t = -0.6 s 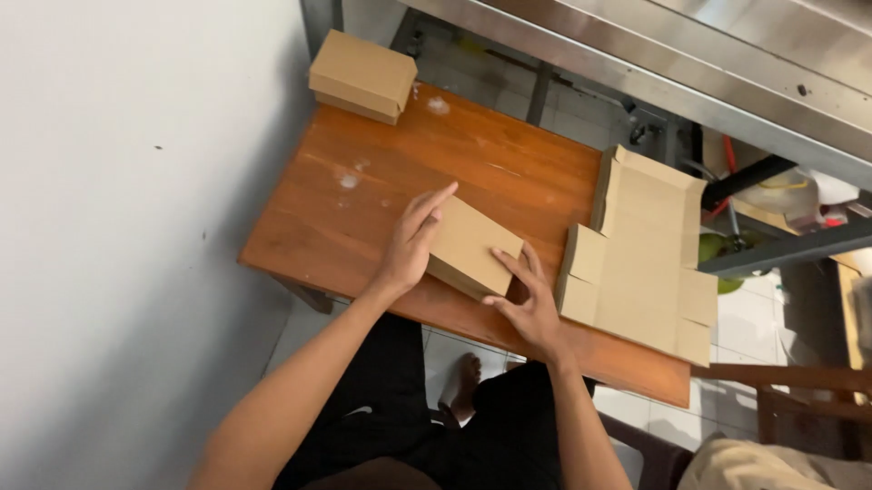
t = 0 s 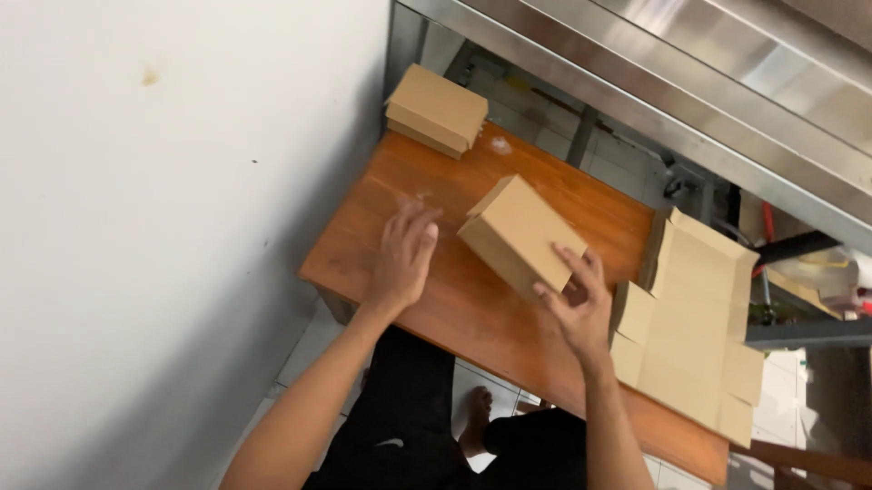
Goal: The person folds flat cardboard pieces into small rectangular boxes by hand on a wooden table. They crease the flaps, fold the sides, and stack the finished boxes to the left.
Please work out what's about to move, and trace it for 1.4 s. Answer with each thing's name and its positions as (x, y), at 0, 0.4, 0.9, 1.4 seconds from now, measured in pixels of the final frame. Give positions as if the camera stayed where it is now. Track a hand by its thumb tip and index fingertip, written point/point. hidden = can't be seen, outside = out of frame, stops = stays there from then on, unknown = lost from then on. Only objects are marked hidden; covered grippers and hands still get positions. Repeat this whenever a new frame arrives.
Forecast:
folded brown cardboard box: (522, 237) (467, 84) (452, 75) (451, 68)
left hand: (434, 229)/(441, 213) (450, 250)/(444, 234) (460, 249)/(451, 233) (460, 247)/(455, 230)
right hand: (537, 290)/(561, 250) (483, 128)/(503, 85) (468, 113)/(483, 69) (465, 107)/(486, 56)

